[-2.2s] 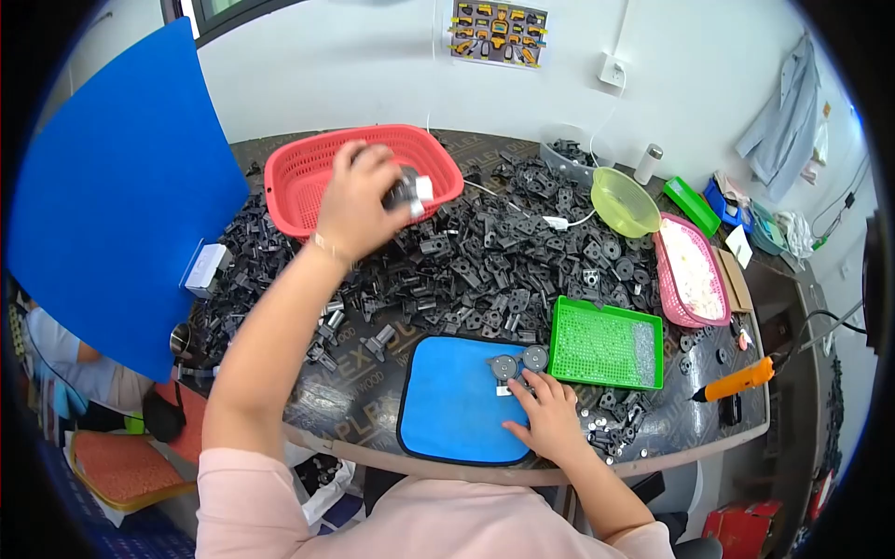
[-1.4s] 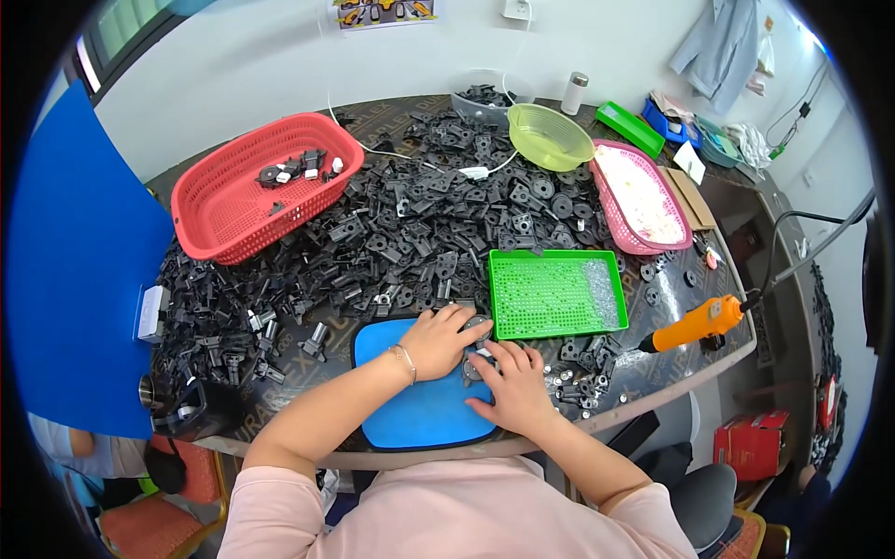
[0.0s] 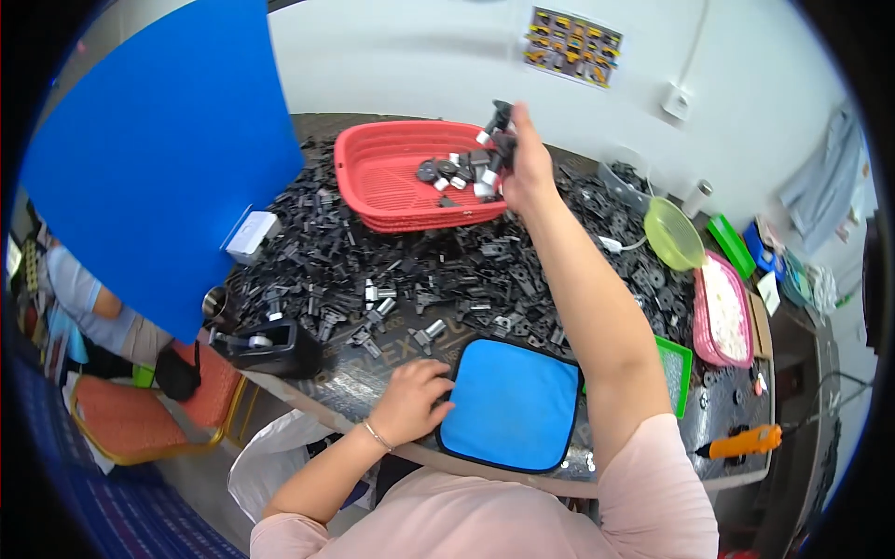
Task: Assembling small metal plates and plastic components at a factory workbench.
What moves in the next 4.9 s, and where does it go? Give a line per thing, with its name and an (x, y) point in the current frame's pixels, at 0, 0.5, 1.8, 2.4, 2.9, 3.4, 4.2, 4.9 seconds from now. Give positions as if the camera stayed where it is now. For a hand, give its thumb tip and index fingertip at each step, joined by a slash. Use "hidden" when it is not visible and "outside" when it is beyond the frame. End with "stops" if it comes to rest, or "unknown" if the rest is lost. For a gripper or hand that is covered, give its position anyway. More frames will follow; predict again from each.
handful of black assemblies with white caps: (498, 143) (460, 175) stops
black T-shaped bracket: hidden hidden hidden hidden (495, 385) (497, 399) (506, 405) (502, 421)
dark triangular plate with holes: hidden hidden hidden hidden (540, 389) (553, 397) (552, 394) (509, 414)
left hand: (450, 408)/(452, 388) (535, 432)/(540, 417) (406, 291)/(373, 265) (420, 325)/(419, 314) (469, 387)/(482, 381) (481, 420)/(475, 399) (491, 426)/(496, 399) (493, 434)/(501, 408)
right hand: (520, 109)/(498, 118) (382, 477)/(376, 454) (497, 298)/(504, 240) (550, 284)/(548, 275) (531, 408)/(532, 380) (554, 412)/(557, 386) (541, 402)/(545, 386) (514, 409)/(521, 396)

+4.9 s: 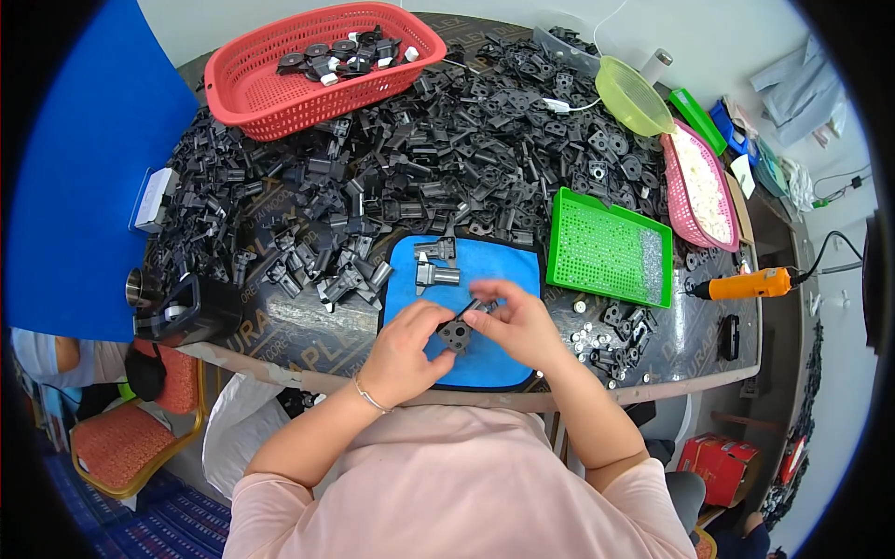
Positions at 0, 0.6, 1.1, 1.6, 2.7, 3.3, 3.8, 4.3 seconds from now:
black T-shaped bracket: (453, 337) (442, 356) (441, 367) stops
black T-shaped bracket: (436, 275) (436, 275) (443, 275) (447, 283) (456, 321) (455, 311) (462, 317) (474, 333)
dark triangular plate with holes: (459, 327) (444, 355) (441, 367) stops
dark triangular plate with holes: (487, 299) (487, 299) (490, 302) (477, 315) (465, 312) (465, 305) (463, 317) (474, 333)
left hand: (448, 352)/(450, 319) (449, 361)/(454, 338) (420, 298)/(432, 268) (436, 284)/(450, 277) (443, 266)/(469, 305) (472, 323)/(471, 312) (467, 327)/(468, 307) (456, 325)/(454, 301)
right hand: (468, 316)/(475, 299) (475, 354)/(478, 337) (490, 322)/(502, 298) (503, 311)/(500, 298) (482, 304)/(476, 287) (479, 312)/(474, 298) (485, 311)/(483, 304) (498, 236)/(515, 219)

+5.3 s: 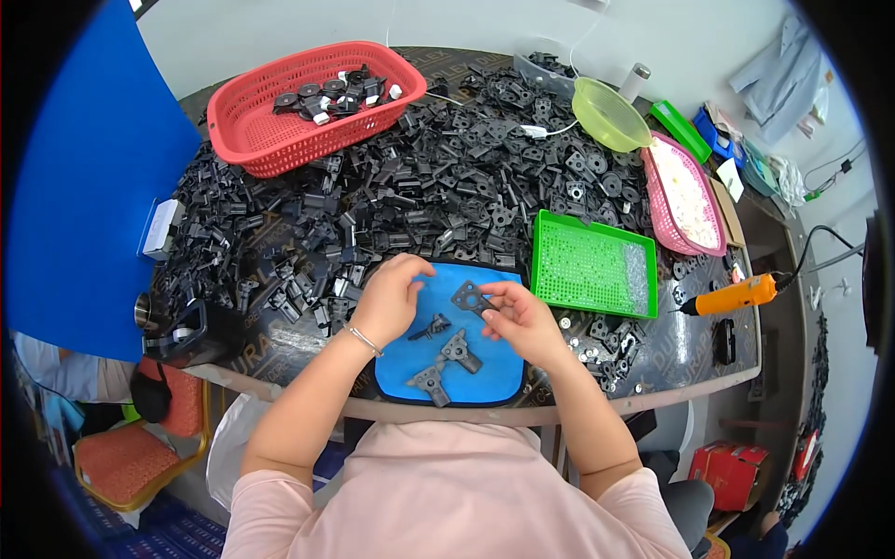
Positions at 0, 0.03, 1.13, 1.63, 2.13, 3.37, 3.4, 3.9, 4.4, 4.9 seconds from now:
black T-shaped bracket: (429, 328) (429, 328) (438, 308) (452, 310) (429, 303) (415, 314) (417, 314) (418, 314) (422, 306) (430, 297)
dark triangular plate with holes: (473, 299) (473, 298) (449, 307) (455, 309) (428, 303) (415, 314) (417, 314) (418, 314) (422, 306) (430, 297)
handful of small white plastic caps: hidden hidden hidden hidden hidden hidden hidden (655, 209) (504, 301) (491, 312)
left hand: (421, 287)/(427, 276) (417, 291)/(431, 280) (453, 332)/(446, 282) (444, 317)/(446, 288) (425, 307)/(423, 287) (411, 320)/(407, 300) (412, 319)/(408, 299) (417, 321)/(414, 299) (417, 309)/(415, 289) (428, 302)/(426, 281)
right hand: (482, 316)/(478, 292) (486, 316)/(482, 292) (472, 314)/(475, 302) (469, 320)/(470, 306) (514, 272)/(516, 253) (663, 217)/(667, 204) (663, 217)/(667, 204) (649, 197)/(655, 188) (514, 305)/(507, 290) (498, 295)/(493, 276)

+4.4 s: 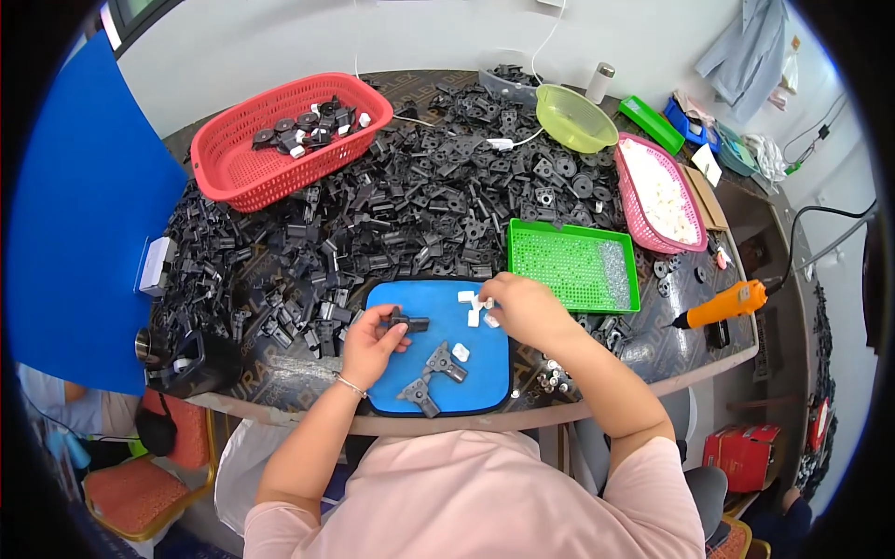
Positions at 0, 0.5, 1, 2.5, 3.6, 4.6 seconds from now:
black T-shaped bracket: (445, 363) (445, 363) (445, 363) (445, 363) (445, 363) (442, 307)
black T-shaped bracket: (407, 323) (413, 313) (404, 307) (438, 299) (400, 311) hidden
dark triangular plate with holes: (445, 363) (445, 363) (445, 363) (445, 363) (445, 363) (442, 307)
dark triangular plate with holes: (407, 323) (413, 313) (403, 306) (438, 298) hidden hidden
left hand: (402, 326)/(399, 307) (411, 319)/(408, 299) (400, 314)/(395, 294) (427, 311)/(432, 291) (418, 339)/(408, 320) (438, 322)/(428, 310)
right hand: (494, 314)/(487, 300) (479, 306)/(473, 288) (473, 311)/(474, 299) (444, 316)/(441, 299) (463, 304)/(467, 290) (448, 319)/(443, 289)

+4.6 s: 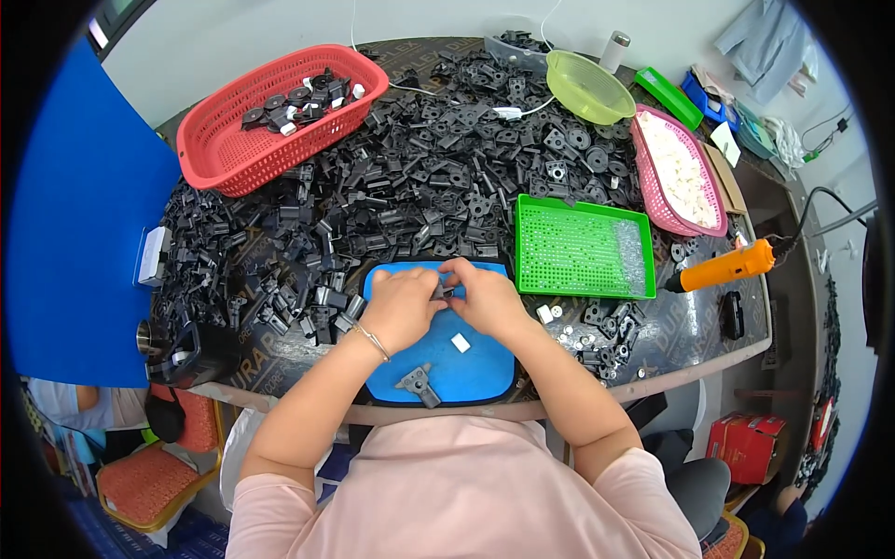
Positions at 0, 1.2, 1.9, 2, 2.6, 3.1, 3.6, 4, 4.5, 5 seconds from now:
black T-shaped bracket: (418, 384) (426, 393) (440, 345) (443, 346) (450, 349) (435, 358) (421, 366) stops
black T-shaped bracket: (443, 291) (437, 292) (437, 292) (437, 292) (437, 292) (437, 292) (437, 292) (425, 281) stops
dark triangular plate with holes: (418, 384) (425, 393) (439, 346) (442, 347) hidden hidden (416, 368) (409, 366) stops
dark triangular plate with holes: (443, 291) (437, 292) (437, 292) (437, 292) (437, 292) (437, 292) (437, 292) (425, 281) stops
small white plastic cap: (460, 342) (450, 350) hidden hidden hidden hidden (440, 367) stops
left hand: (440, 305)/(430, 293) (426, 377)/(407, 354) (448, 360)/(434, 335) (447, 359)/(435, 337) (444, 352)/(431, 336) (456, 353)/(452, 343) (425, 378)/(388, 374) (398, 331)/(415, 308) (317, 328)/(317, 306) (288, 337)/(290, 319)
right hand: (451, 302)/(446, 270) (461, 356)/(457, 337) (455, 359)/(451, 339) (457, 359)/(453, 340) (454, 361)/(457, 347) (459, 357)/(461, 341) (452, 348)/(450, 323) (447, 307)/(443, 280) (447, 311)/(444, 294) (443, 233)/(437, 218)

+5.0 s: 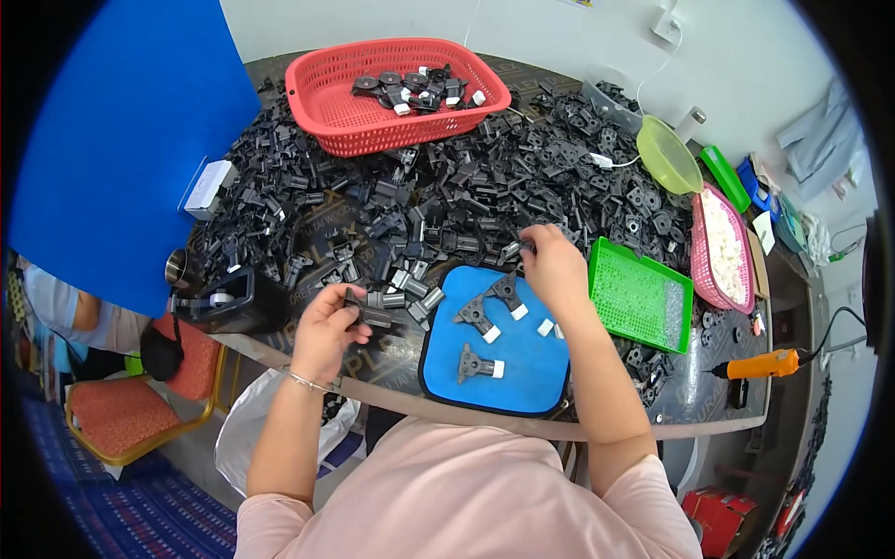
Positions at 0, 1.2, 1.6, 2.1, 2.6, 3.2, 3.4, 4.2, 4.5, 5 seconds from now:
black T-shaped bracket: (365, 313) (498, 317) (502, 321) (509, 325) (510, 331) (512, 336) (509, 334) (504, 360) (503, 341) (527, 360)
dark triangular plate with holes: (523, 247) (520, 319) (510, 316) (514, 320) (513, 327) (513, 334) (510, 333) (504, 359) (503, 339) (527, 360)
left hand: (354, 309)/(360, 293) (485, 291)/(498, 290) (488, 296)/(505, 299) (494, 303)/(513, 304) (490, 311)/(504, 309) (492, 312)/(509, 312) (501, 327)/(509, 314) (496, 364)/(505, 346) (497, 349)/(504, 329) (518, 368)/(527, 354)
right hand: (527, 252)/(525, 237) (526, 314)/(523, 304) (522, 324)/(525, 295) (536, 341)/(538, 319) (527, 347)/(528, 320) (531, 349)/(529, 325) (526, 349)/(525, 326) (551, 367)/(561, 354) (576, 355)/(584, 344) (515, 374)/(523, 345)

